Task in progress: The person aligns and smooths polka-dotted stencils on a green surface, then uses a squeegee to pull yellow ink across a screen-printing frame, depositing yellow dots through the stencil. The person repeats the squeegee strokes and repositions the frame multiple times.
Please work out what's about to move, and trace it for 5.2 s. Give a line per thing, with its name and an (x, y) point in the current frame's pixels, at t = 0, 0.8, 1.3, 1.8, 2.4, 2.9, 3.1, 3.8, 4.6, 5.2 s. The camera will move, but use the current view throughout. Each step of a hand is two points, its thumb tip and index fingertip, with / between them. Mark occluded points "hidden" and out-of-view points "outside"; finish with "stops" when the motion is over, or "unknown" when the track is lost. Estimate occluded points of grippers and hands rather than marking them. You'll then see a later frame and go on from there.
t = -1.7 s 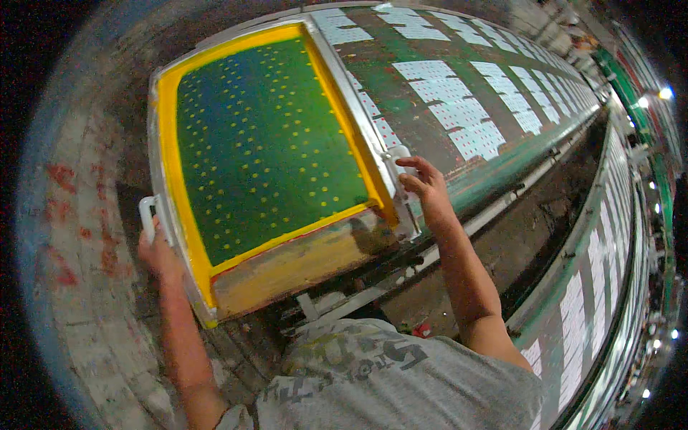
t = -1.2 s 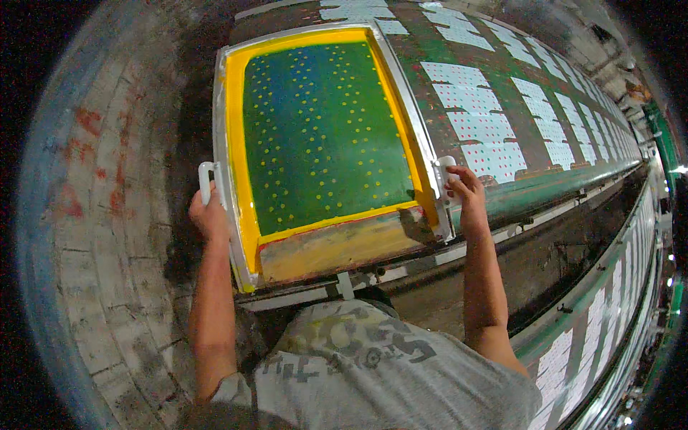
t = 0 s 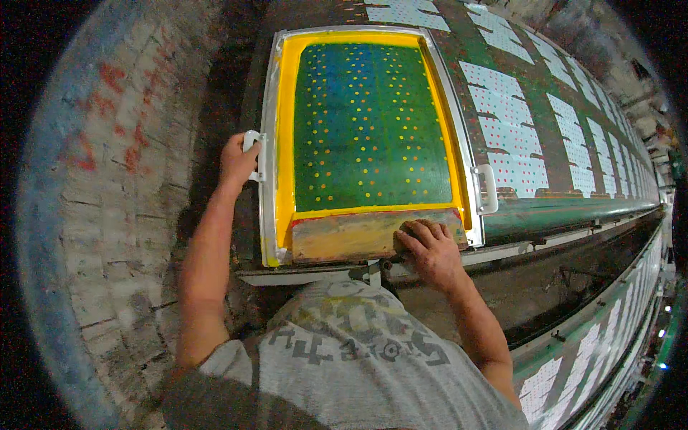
aluminium screen-printing frame with green mesh: (369, 134) (371, 138) (373, 143) (362, 130) (356, 127) (358, 132) (359, 137) (367, 135) (372, 132) (364, 133)
wooden squeegee: (376, 235) (382, 221) (380, 232) (371, 114) (358, 40) (359, 42) (360, 51) (383, 151) (393, 226) (380, 237)
left hand: (256, 142)/(253, 139) (270, 125)/(273, 123) (269, 126)/(269, 124) (261, 138)/(260, 132) (257, 144)/(257, 136) (254, 145)/(255, 137) (255, 144)/(257, 136) (261, 132)/(262, 127) (267, 123)/(267, 123) (251, 131)/(247, 134)
right hand: (408, 256)/(400, 231) (399, 225)/(382, 218) (381, 239)/(370, 221) (373, 112)/(359, 106) (357, 37)/(349, 33) (353, 35)/(356, 34) (357, 46)/(359, 45) (382, 147)/(376, 144) (394, 236)/(376, 219) (422, 263)/(403, 240)

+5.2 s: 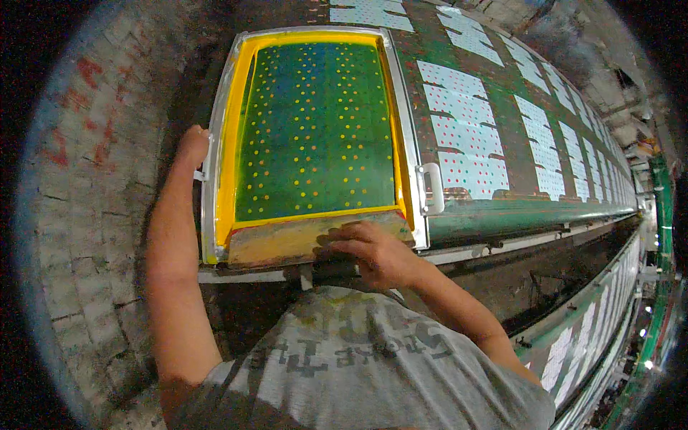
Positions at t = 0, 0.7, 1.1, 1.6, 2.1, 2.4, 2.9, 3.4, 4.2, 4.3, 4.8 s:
aluminium screen-printing frame with green mesh: (317, 134) (316, 132) (330, 128) (423, 125) (476, 140) (478, 141) (450, 141) (462, 136) (460, 133) (457, 133) (450, 133)
wooden squeegee: (320, 239) (316, 243) (316, 243) (316, 243) (316, 243) (316, 243) (448, 232) (480, 209) (461, 168) (451, 146) (428, 67)
left hand: (207, 131)/(204, 135) (201, 134)/(196, 141) (196, 124)/(198, 138) (289, 94)/(287, 106) (376, 104)/(370, 116) (381, 108)/(370, 115) (365, 124)/(359, 121) (377, 125)/(369, 117) (380, 129)/(374, 125) (380, 130)/(373, 126) (375, 133)/(369, 130)
right hand: (357, 265)/(335, 241) (426, 192)/(429, 175) (440, 183)/(443, 164) (498, 179)/(499, 168) (529, 190)/(528, 181) (531, 192)/(533, 182) (503, 243)/(499, 227) (498, 213)/(487, 203) (482, 166)/(472, 155) (475, 143)/(466, 133) (450, 67)/(442, 60)

